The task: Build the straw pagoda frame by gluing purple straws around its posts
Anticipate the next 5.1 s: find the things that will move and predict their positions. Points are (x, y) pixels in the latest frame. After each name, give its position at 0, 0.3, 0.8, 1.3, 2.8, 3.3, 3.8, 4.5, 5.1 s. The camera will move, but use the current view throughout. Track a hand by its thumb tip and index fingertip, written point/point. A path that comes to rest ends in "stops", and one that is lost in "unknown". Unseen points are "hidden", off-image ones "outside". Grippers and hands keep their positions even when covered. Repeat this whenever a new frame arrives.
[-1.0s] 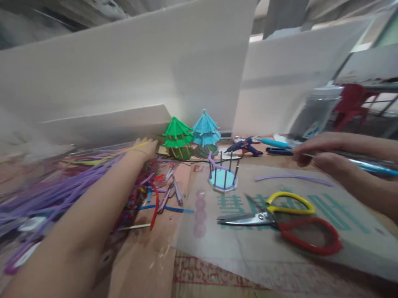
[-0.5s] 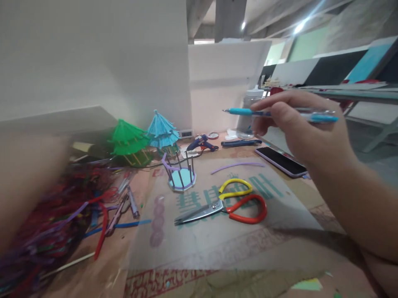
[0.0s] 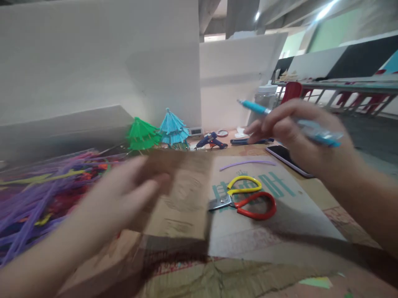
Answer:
blue pen: (289, 123) (262, 172) (269, 184) (273, 179) (263, 174) (223, 153) stops
brown cardboard piece: (177, 195) (244, 198) (253, 205) (251, 204) stops
purple pen: (146, 193) (146, 193) (146, 193) (146, 193) (146, 193) (149, 196) (183, 180) (271, 139) (274, 149)
left hand: (152, 190)/(153, 178) (232, 189)/(235, 169) (237, 225)/(240, 209) (237, 223)/(239, 210) (241, 230)/(241, 210) (141, 187)/(147, 190) (146, 188)/(149, 196) (228, 176)/(227, 161) (221, 204)/(225, 202)
right hand: (268, 128)/(262, 130) (252, 183)/(253, 180) (244, 180)/(242, 177) (240, 183)/(250, 185) (247, 170)/(243, 166) (229, 155)/(230, 151) (244, 165)/(243, 164) (272, 101)/(275, 134) (259, 118)/(256, 134)

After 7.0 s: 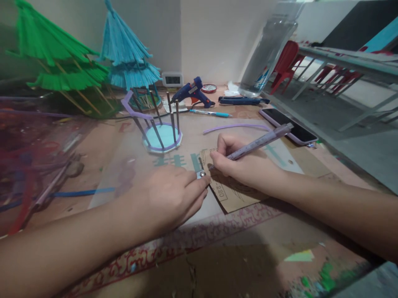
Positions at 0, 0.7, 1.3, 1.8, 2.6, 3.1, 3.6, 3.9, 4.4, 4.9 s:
purple pen: (256, 145) (257, 144) (259, 143) (260, 143) (259, 143) (261, 142) stops
right hand: (210, 155)/(225, 160) (213, 155)/(227, 161) (216, 154)/(228, 160) (216, 154)/(229, 159) (217, 153)/(230, 159) (219, 154)/(231, 158) (219, 153)/(232, 158) stops

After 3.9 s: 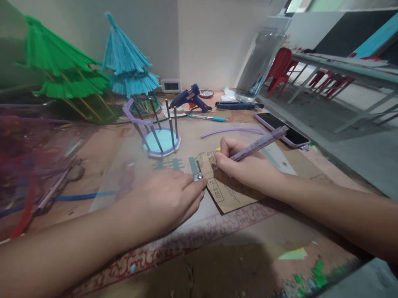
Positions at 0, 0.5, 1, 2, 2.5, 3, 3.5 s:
purple pen: (255, 147) (257, 144) (256, 145) (257, 146) (258, 145) (259, 145) (263, 141)
left hand: (201, 194)/(203, 186) (202, 194)/(203, 185) (201, 193)/(202, 185) (200, 195)/(203, 186) (201, 194)/(202, 185) (201, 194)/(203, 185) (202, 161)/(191, 165)
right hand: (216, 156)/(229, 161) (216, 155)/(229, 160) (218, 156)/(230, 160) (219, 155)/(232, 160) (221, 156)/(233, 160) (222, 156)/(234, 160) (221, 145)/(233, 155)

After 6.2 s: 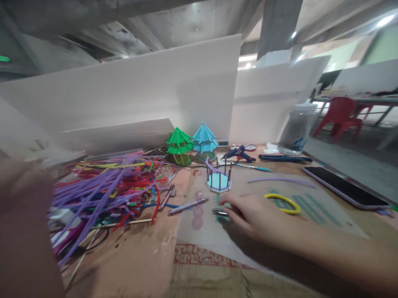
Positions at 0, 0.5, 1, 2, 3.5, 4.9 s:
purple straw: (283, 180) (283, 180) (283, 180) (269, 179) (227, 174) (231, 176)
right hand: (226, 209)/(220, 209) (245, 185)/(248, 189) (240, 205)/(242, 201) (269, 178)/(271, 180) (233, 172)/(226, 173) (236, 174)/(233, 176)

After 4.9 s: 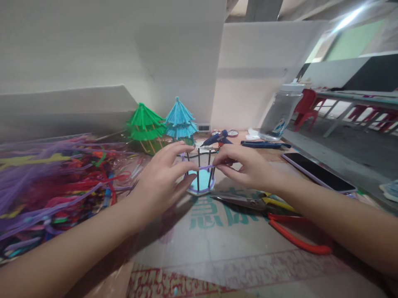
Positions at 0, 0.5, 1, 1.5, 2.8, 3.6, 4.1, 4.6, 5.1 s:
purple straw: (211, 167) (209, 168) (210, 169) (209, 168) (208, 167) (209, 168) (208, 168) (225, 153) (249, 142)
left hand: (191, 172)/(198, 169) (190, 172)/(198, 169) (191, 173)/(198, 169) (191, 174)/(198, 168) (191, 176)/(199, 168) (191, 176)/(200, 169) (191, 177)/(200, 169) (214, 136)/(223, 135) (235, 146)/(244, 144)
right hand: (218, 166)/(215, 168) (218, 167)/(213, 170) (218, 167)/(214, 169) (218, 165)/(214, 169) (218, 165)/(214, 169) (218, 165)/(214, 169) (218, 165)/(213, 168) (234, 149)/(232, 154) (246, 143)/(247, 149)

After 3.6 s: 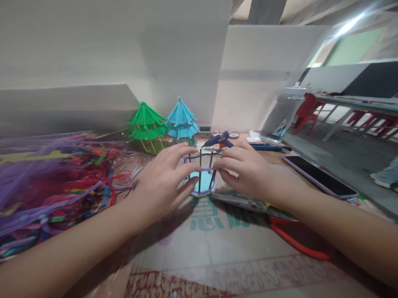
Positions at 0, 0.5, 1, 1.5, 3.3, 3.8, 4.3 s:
red and yellow scissors: (262, 206) (262, 206) (262, 206) (262, 206) (263, 204) (257, 173) (248, 174)
purple straw: (211, 170) (210, 169) (220, 152) (229, 146) (264, 119) (258, 127) (289, 160)
left hand: (192, 177)/(202, 170) (193, 178)/(202, 170) (219, 137)/(227, 136) (241, 148)/(249, 146) (210, 118)/(202, 123) (221, 128)/(213, 137) (231, 153)/(226, 160)
right hand: (220, 166)/(216, 171) (220, 166)/(215, 170) (238, 150)/(236, 156) (250, 145)/(253, 151) (286, 215)/(260, 196) (252, 194)/(244, 176) (249, 205)/(232, 179)

